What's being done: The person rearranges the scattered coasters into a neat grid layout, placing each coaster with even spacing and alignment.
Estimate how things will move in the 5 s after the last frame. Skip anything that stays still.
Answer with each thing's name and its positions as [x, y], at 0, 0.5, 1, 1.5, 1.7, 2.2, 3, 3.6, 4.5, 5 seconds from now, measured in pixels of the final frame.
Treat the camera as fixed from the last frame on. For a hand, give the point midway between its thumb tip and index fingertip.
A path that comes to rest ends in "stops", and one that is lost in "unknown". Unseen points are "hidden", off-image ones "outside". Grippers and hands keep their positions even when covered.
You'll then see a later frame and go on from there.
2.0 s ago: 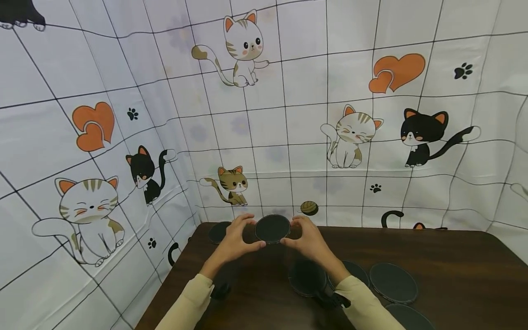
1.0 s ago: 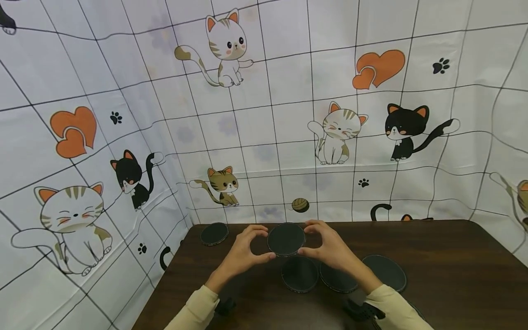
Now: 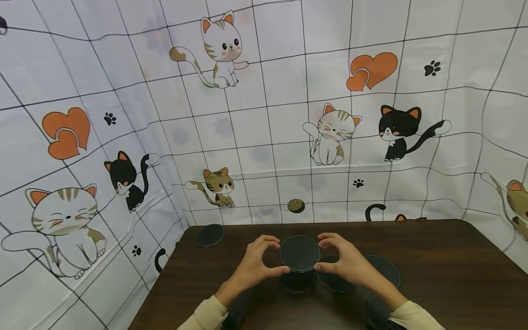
dark round coaster: [299, 253] [306, 259] [315, 264] [323, 274] [322, 273] [326, 281] [333, 299] [336, 312] stops
left hand: [286, 259] [290, 264] [299, 270] [305, 278] [305, 278] [309, 284] [316, 302] [319, 317] [319, 317] [316, 312]
right hand: [318, 254] [326, 258] [337, 266] [346, 274] [346, 274] [350, 282] [358, 298] [361, 314] stops

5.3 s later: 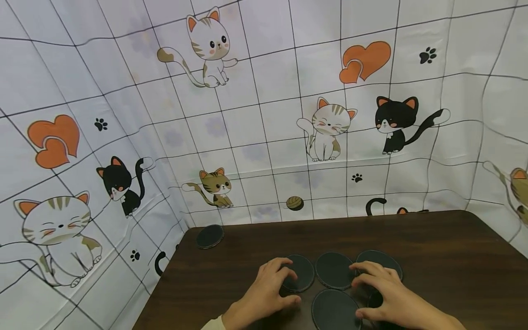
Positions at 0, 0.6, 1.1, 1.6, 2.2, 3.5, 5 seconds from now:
left hand: [300, 291] [276, 279] [261, 275] [248, 264] [239, 257] [221, 249] [206, 239]
right hand: [356, 300] [344, 286] [330, 278] [305, 265] [288, 255] [265, 248] [246, 244]

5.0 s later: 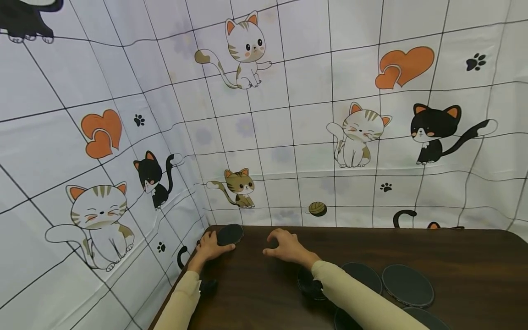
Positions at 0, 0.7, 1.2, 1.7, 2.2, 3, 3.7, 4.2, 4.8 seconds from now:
dark round coaster: [229, 235] [230, 235] [230, 234] [236, 239] [244, 243] [250, 249] [251, 249] [254, 247] [268, 243]
left hand: [226, 237] [227, 238] [228, 238] [234, 240] [241, 245] [245, 249] [246, 250] [248, 247] [260, 243]
right hand: [268, 246] [268, 243] [267, 242] [267, 245] [269, 247] [265, 249] [265, 250] [268, 247] [282, 243]

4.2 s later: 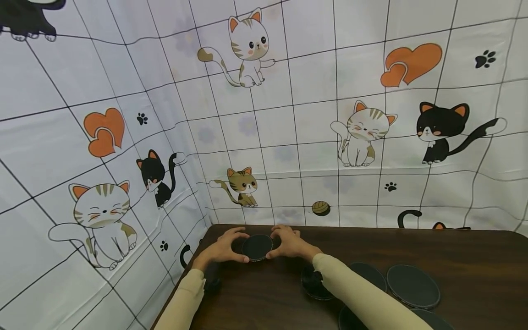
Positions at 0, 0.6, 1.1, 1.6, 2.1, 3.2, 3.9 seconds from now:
dark round coaster: [257, 247] [270, 243] [278, 244] [289, 252] [297, 258] [317, 307] [316, 326]
left hand: [251, 247] [263, 242] [270, 244] [280, 251] [287, 258] [302, 306] [302, 321]
right hand: [271, 247] [285, 243] [295, 246] [307, 254] [316, 259] [337, 305] [335, 325]

